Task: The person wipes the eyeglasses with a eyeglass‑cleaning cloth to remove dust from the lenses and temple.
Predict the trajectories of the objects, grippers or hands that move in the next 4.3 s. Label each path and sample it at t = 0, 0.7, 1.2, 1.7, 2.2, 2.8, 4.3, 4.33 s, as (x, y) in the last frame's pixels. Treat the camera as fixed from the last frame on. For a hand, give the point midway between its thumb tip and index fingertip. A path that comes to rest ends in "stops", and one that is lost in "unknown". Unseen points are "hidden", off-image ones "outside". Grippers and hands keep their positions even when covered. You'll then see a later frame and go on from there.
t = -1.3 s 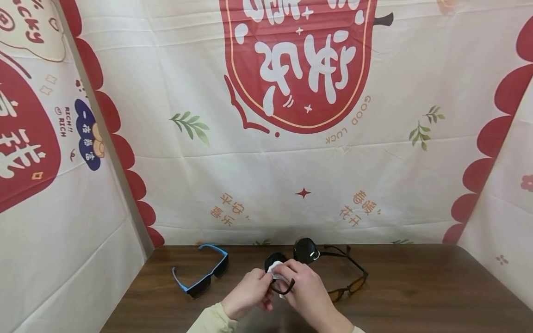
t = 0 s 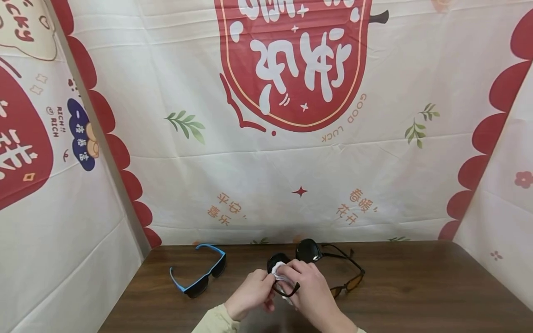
black sunglasses with dark lenses: (293, 257) (291, 263) (293, 261) (294, 266) (295, 269) (293, 266) (297, 270) (297, 270)
white cleaning cloth: (280, 273) (305, 254) (303, 261) (313, 269) (314, 266) (309, 276) (324, 284) (324, 284)
right hand: (287, 279) (312, 255) (312, 260) (322, 266) (322, 259) (312, 267) (325, 271) (326, 271)

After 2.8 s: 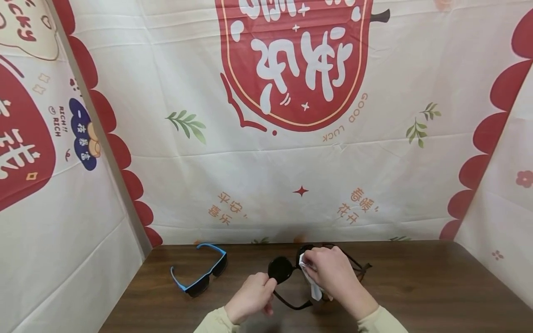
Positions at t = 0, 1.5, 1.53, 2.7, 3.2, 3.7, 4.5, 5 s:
black sunglasses with dark lenses: (294, 265) (298, 269) (298, 269) (277, 261) (269, 258) (279, 258) (288, 261) (286, 260)
white cleaning cloth: (310, 276) (325, 284) (325, 284) (316, 251) (342, 261) (332, 276) (326, 266) (328, 270)
left hand: (283, 288) (286, 292) (286, 292) (267, 283) (259, 281) (265, 282) (273, 284) (274, 282)
right hand: (313, 267) (326, 271) (326, 270) (320, 245) (345, 249) (336, 262) (328, 254) (330, 257)

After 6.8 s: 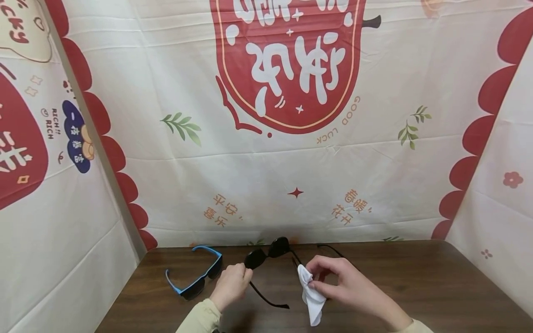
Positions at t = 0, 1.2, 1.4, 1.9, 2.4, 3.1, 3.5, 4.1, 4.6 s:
black sunglasses with dark lenses: (267, 255) (272, 259) (273, 259) (280, 261) (280, 264) (283, 273) (277, 263) (266, 256) (275, 262)
white cleaning cloth: (311, 296) (311, 293) (315, 286) (311, 267) (309, 272) (312, 294) (314, 307) (321, 314) (310, 304)
left hand: (257, 277) (258, 280) (259, 280) (267, 283) (266, 287) (267, 285) (262, 277) (256, 273) (264, 278)
right hand: (317, 281) (312, 276) (317, 270) (317, 255) (317, 261) (320, 286) (321, 302) (328, 311) (312, 294)

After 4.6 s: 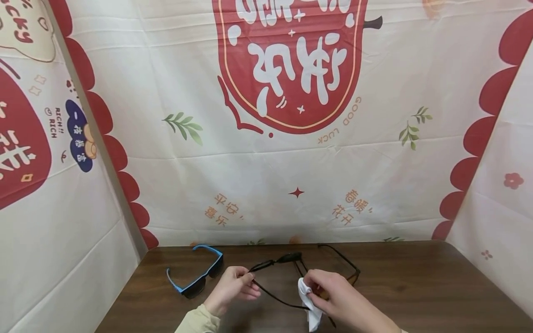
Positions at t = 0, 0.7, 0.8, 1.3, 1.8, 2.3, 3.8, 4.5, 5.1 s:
black sunglasses with dark lenses: (276, 262) (290, 264) (293, 262) (297, 260) (286, 255) (276, 252) (289, 260) (287, 254) (274, 251)
white cleaning cloth: (311, 303) (284, 295) (281, 292) (278, 285) (285, 287) (305, 289) (287, 290) (288, 283) (315, 278)
left hand: (265, 277) (280, 279) (282, 280) (286, 281) (279, 275) (267, 272) (284, 280) (284, 273) (270, 270)
right hand: (313, 294) (289, 287) (287, 283) (284, 276) (292, 284) (312, 287) (295, 283) (298, 278) (325, 271)

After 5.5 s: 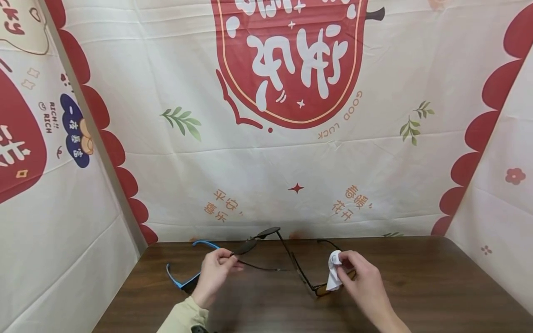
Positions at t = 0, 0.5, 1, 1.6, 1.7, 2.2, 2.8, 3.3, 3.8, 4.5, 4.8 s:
black sunglasses with dark lenses: (256, 239) (250, 231) (261, 256) (263, 268) stops
white cleaning cloth: (334, 271) (339, 275) (343, 279) (347, 280) (349, 280) (364, 283) (366, 282) (367, 285) (366, 285) (349, 276) (341, 260)
dark-framed glasses with amber lenses: (331, 286) (331, 286) (331, 286) (331, 286) (331, 286) (331, 286) (331, 286) (331, 286) (344, 282) (351, 254) (353, 248)
left hand: (246, 257) (236, 241) (253, 266) (255, 281) (251, 283) (249, 281) (306, 282) (324, 293) (324, 293) (329, 276) (328, 276)
right hand: (345, 265) (352, 269) (356, 273) (358, 274) (361, 275) (376, 277) (379, 278) (379, 279) (378, 280) (358, 268) (346, 258)

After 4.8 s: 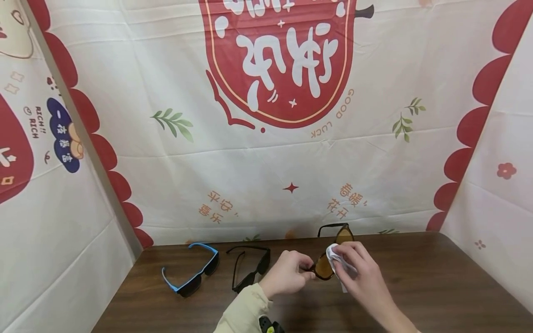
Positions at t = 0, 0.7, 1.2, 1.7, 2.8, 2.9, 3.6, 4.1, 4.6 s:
white cleaning cloth: (336, 259) (312, 259) (323, 263) (310, 261) (302, 274) (300, 277) (310, 265) (299, 278) (313, 273)
dark-framed glasses with amber lenses: (335, 250) (324, 245) (322, 248) (322, 253) (319, 259) (317, 260) (314, 260) stops
left hand: (324, 276) (319, 272) (313, 274) (311, 279) (304, 283) stops
right hand: (341, 257) (324, 265) (333, 270) (318, 267) (308, 276) (305, 281) (312, 267) (305, 282) (317, 278)

